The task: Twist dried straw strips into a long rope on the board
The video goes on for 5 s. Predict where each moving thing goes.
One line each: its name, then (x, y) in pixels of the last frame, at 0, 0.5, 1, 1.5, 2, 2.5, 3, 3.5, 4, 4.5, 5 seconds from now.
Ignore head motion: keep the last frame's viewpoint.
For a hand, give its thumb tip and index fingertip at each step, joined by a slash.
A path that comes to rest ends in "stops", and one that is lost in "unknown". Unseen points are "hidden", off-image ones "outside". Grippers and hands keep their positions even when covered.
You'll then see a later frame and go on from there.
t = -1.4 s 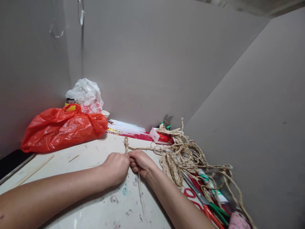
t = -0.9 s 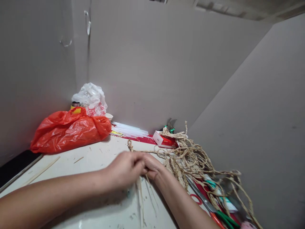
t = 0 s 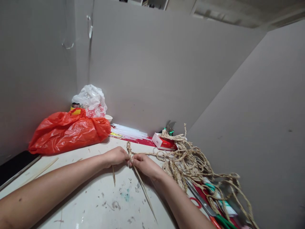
thin straw strip: (43, 170) (43, 170) (43, 170) (43, 170) (43, 170) (43, 170) (68, 177) (95, 184) (99, 182) (103, 181) (107, 188)
left hand: (131, 158)/(130, 165) (130, 160)/(128, 164) (130, 160)/(126, 161) (132, 160)/(125, 158) (131, 162)/(127, 164) (91, 146)/(90, 149) (54, 162)/(51, 166) (121, 158)/(121, 158) (129, 160)/(127, 161) (131, 161)/(129, 160) (131, 158)/(127, 162)
right hand: (130, 161)/(131, 167) (133, 162)/(135, 168) (126, 171)/(126, 179) (130, 153)/(130, 163) (128, 158)/(133, 164) (129, 157)/(136, 163) stops

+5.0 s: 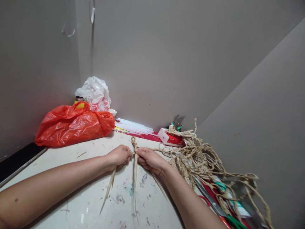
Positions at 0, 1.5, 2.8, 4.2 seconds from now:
left hand: (135, 153)/(131, 157) (135, 153)/(137, 137) (136, 154)/(134, 158) (134, 155)/(131, 158)
right hand: (134, 150)/(140, 157) (135, 153)/(137, 153) (135, 153)/(137, 146) (136, 156)/(132, 150)

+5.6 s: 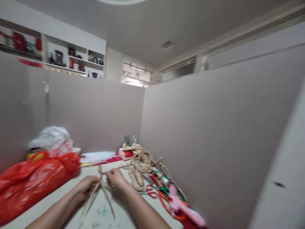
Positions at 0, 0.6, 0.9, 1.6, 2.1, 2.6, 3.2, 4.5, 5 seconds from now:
left hand: (102, 181)/(93, 185) (101, 181)/(99, 187) (100, 182)/(97, 187) (103, 186)/(103, 190) (98, 176)/(97, 177) (102, 182)/(100, 187) (103, 183)/(100, 187) (103, 183)/(102, 188) (83, 182)/(83, 183)
right hand: (104, 172)/(105, 181) (97, 181)/(99, 190) (97, 182)/(102, 187) (97, 184)/(101, 186) (100, 183)/(99, 184) (103, 184)/(102, 187) (106, 185)/(108, 188) unknown

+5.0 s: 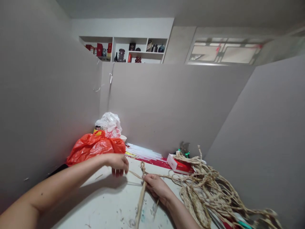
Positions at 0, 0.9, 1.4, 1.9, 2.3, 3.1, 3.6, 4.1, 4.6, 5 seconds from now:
red plastic bag: (95, 147) (99, 158) (102, 166) stops
wide dried straw husk: hidden hidden hidden hidden hidden hidden hidden hidden (103, 137) (85, 224)

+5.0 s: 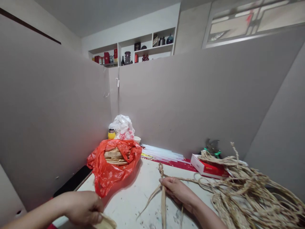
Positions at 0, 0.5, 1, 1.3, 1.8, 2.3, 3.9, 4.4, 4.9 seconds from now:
red plastic bag: (114, 167) (117, 155) (115, 152) stops
wide dried straw husk: (106, 222) (123, 139) (123, 131) (134, 182) (149, 189) (150, 191) (128, 168) stops
thin straw strip: hidden hidden hidden hidden hidden hidden (155, 198) (157, 196) (145, 190)
left hand: (99, 223)/(89, 225) (121, 141)/(122, 144) (122, 134)/(122, 136) (145, 170)/(141, 167) (161, 178)/(157, 175) (159, 181)/(154, 177) unknown
right hand: (158, 178)/(167, 187) (158, 178)/(168, 188) (160, 177)/(168, 187) (160, 177)/(169, 187) (161, 173)/(162, 181) (158, 177)/(167, 186) (159, 180)/(166, 185) stops

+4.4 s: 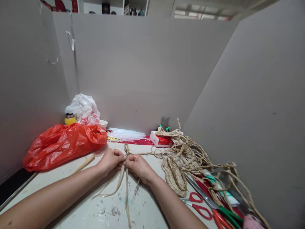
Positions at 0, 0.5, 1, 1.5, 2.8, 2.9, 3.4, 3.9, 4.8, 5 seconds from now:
thin straw strip: (119, 181) (107, 179) (104, 191) (100, 192) (99, 206) (103, 207) hidden hidden hidden hidden
left hand: (129, 157)/(124, 161) (125, 153)/(120, 156) (125, 159)/(124, 161) (123, 163)/(125, 169) (122, 165)/(125, 165) (124, 169)/(126, 165) (125, 162)/(125, 166) (125, 166)/(120, 166) stops
right hand: (122, 161)/(129, 166) (124, 160)/(129, 165) (125, 161)/(124, 166) (123, 162)/(126, 171) (122, 162)/(126, 165) (123, 162)/(128, 165) (123, 163)/(129, 166) (123, 166)/(132, 169) stops

